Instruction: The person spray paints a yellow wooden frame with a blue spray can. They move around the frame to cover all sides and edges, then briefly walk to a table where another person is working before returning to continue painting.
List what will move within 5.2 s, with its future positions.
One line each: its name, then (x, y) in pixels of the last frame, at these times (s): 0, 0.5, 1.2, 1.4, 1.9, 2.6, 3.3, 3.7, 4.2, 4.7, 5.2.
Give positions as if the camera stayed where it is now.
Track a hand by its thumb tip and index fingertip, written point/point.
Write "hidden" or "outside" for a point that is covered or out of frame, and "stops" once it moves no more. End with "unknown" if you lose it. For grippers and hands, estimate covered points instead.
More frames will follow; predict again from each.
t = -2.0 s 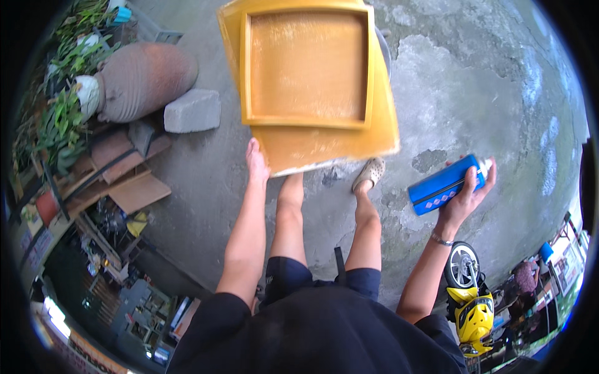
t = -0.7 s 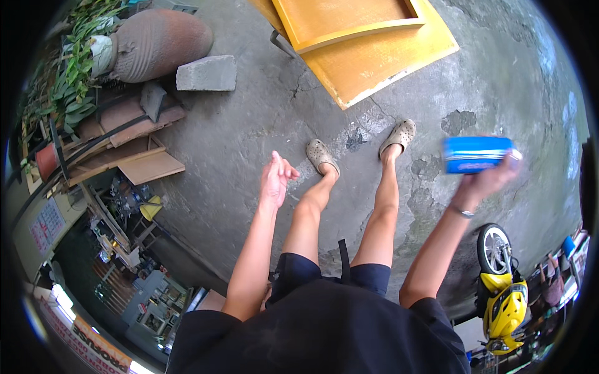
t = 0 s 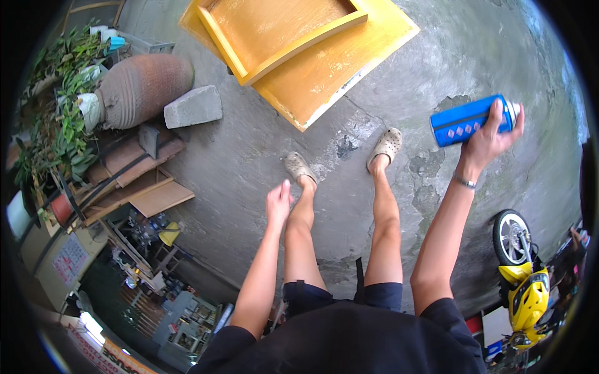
blue spray can: (473, 121) (324, 138) (320, 129) (272, 159) (334, 118) (292, 157) (365, 106) (255, 174) (317, 131) (255, 169) (399, 85)
left hand: (287, 180)/(290, 196) (273, 229)/(252, 207) (269, 233)/(251, 212) (269, 231)/(251, 210) (275, 230)/(256, 209) (277, 232)/(260, 212) (274, 231)/(258, 211) (271, 230)/(255, 212) (266, 228)/(251, 209) (268, 229)/(252, 211) (274, 230)/(258, 212)
right hand: (497, 102)/(515, 106) (325, 115)/(358, 103) (322, 108)/(361, 105) (267, 144)/(297, 129) (336, 94)/(371, 85) (277, 144)/(306, 122) (375, 80)/(411, 78) (245, 160)/(267, 137) (327, 109)/(364, 106) (243, 160)/(268, 137) (414, 62)/(448, 61)

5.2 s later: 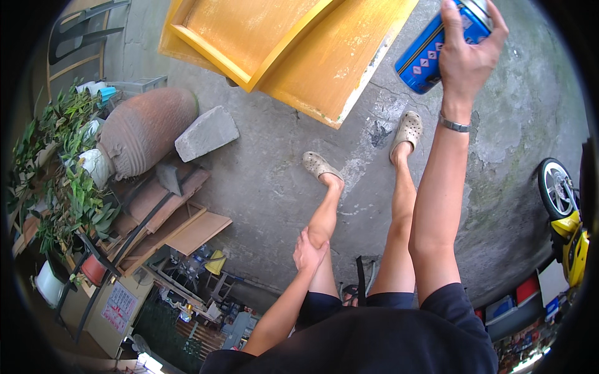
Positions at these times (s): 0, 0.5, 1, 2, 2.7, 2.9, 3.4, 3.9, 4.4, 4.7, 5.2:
blue spray can: (442, 45) (352, 144) (396, 86) (344, 133) (409, 64) (441, 55) (274, 201) (490, 66) (434, 86) (434, 79) outside
yellow wooden frame: (245, 30) (245, 30) (245, 30) (245, 30) (245, 30) (245, 30) (245, 30) (245, 30) (245, 30) (279, 12) (268, 14)
yellow painted board: (285, 45) (285, 45) (285, 45) (285, 45) (285, 45) (285, 45) (285, 45) (285, 45) (285, 45) (287, 19) (271, 16)
left hand: (327, 242)/(305, 226) (328, 241)/(305, 225) (325, 241)/(303, 226) (322, 243)/(302, 226) (327, 243)/(305, 227) (327, 242)/(306, 227) (325, 245)/(305, 230) (292, 228)/(287, 221) (165, 85)/(171, 87) (168, 31)/(177, 31) (175, 92)/(195, 90)
right hand: (451, 14)/(484, 7) (330, 127)/(364, 86) (388, 50)/(432, 31) (337, 106)/(377, 82) (411, 30)/(440, 18) (450, 21)/(482, 19) (262, 194)/(273, 158) (513, 41)/(530, 53) (454, 44)/(427, 46) (453, 39)/(427, 47) outside

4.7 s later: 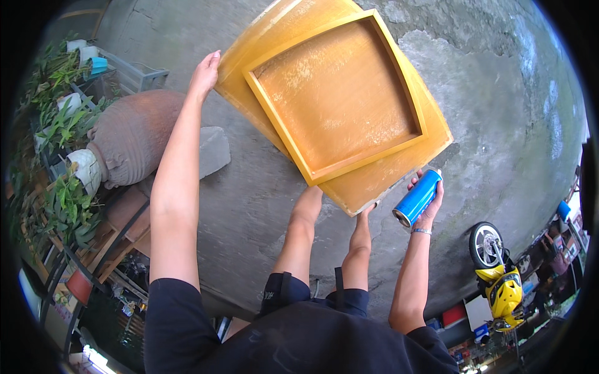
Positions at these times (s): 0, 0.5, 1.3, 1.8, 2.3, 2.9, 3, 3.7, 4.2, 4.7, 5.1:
blue spray can: (416, 197) (447, 151) (480, 97) (443, 194) (385, 277) (332, 286) (313, 310) (350, 363) (387, 365) (419, 363) (431, 351)
yellow wooden frame: (332, 97) (330, 104) (346, 112) stops
yellow painted board: (335, 106) (330, 106) (346, 123) stops
left hand: (214, 52)/(218, 52) (203, 128)/(218, 126) (293, 251)/(301, 246) (385, 290)/(388, 284) (392, 297)/(399, 291) (395, 306)/(396, 301) (376, 318)/(378, 311) (369, 317)/(371, 311) (373, 316)/(374, 311) (396, 313)/(397, 310) (379, 327)/(381, 322)
right hand: (441, 180)/(421, 171) (461, 126)/(441, 125) (467, 66)/(466, 63) (448, 207)/(451, 186) (378, 283)/(360, 273) (334, 294)/(316, 281) (317, 315)/(299, 308) (349, 360)/(332, 367) (383, 363)/(371, 372) (412, 362)/(411, 372) (428, 361)/(428, 354)

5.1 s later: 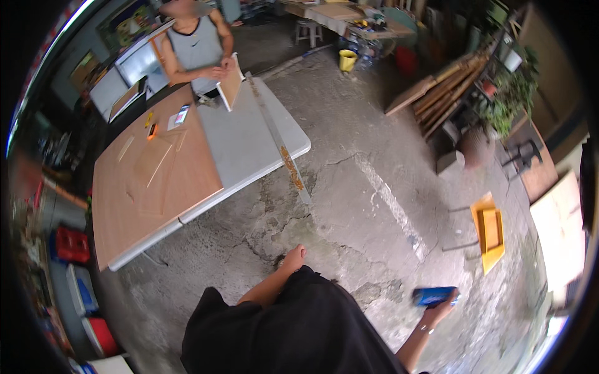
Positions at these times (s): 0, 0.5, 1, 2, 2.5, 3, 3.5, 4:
blue spray can: (435, 297) (382, 290) (351, 282) (434, 189) (492, 235) (464, 204) (480, 234) (466, 194)
left hand: (301, 251)/(299, 255) (321, 240)/(318, 242) (289, 239)/(287, 248) (416, 204)/(416, 203) (394, 166)/(393, 171) (437, 141)/(434, 145) (433, 150)/(426, 151) (450, 163)/(444, 165)
right hand: (450, 289)/(450, 285) (406, 291)/(403, 286) (390, 271)/(386, 256) (458, 176)/(444, 161) (504, 238)/(498, 233) (484, 224)/(482, 237) (485, 231)/(480, 246) (470, 200)/(467, 217)

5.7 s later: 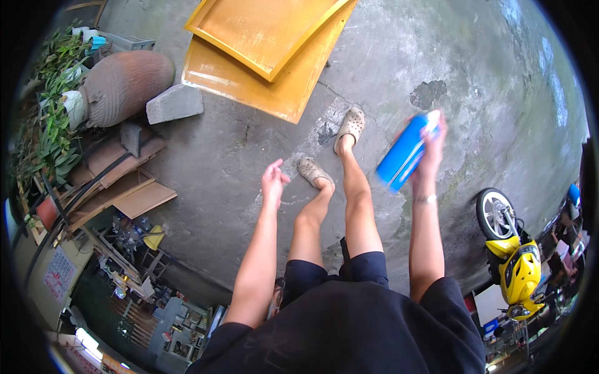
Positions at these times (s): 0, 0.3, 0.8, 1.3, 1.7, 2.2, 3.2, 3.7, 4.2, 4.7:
blue spray can: (407, 152) (394, 183) (406, 116) (354, 112) (334, 127) (350, 98) (390, 59) (395, 50) (354, 110) (395, 48)
left hand: (278, 165)/(280, 161) (277, 228)/(276, 221) (315, 244)/(279, 228) (304, 243)/(276, 227) stops
right hand: (437, 125)/(445, 109) (430, 169)/(438, 150) (402, 98)/(432, 80) (343, 99)/(370, 79) (320, 117)/(344, 94) (338, 84)/(365, 66) (381, 44)/(405, 32) (396, 27)/(418, 21) (339, 103)/(360, 74) (412, 20)/(439, 17)

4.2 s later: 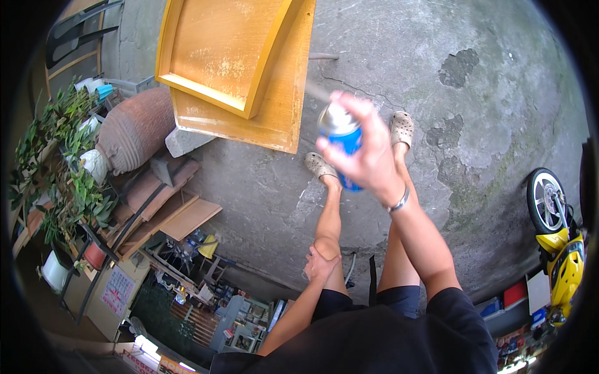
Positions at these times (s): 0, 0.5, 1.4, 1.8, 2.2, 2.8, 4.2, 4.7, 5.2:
blue spray can: (343, 145) (385, 32) (318, 153) (299, 201) (335, 123) (297, 198) (397, 28) (305, 181) (373, 56)
right hand: (323, 137)/(339, 90) outside (300, 142)/(326, 107) (284, 194)/(297, 161) (320, 105)/(353, 79) (282, 192)/(292, 157) outside (293, 187)/(296, 146) (366, 15)/outside

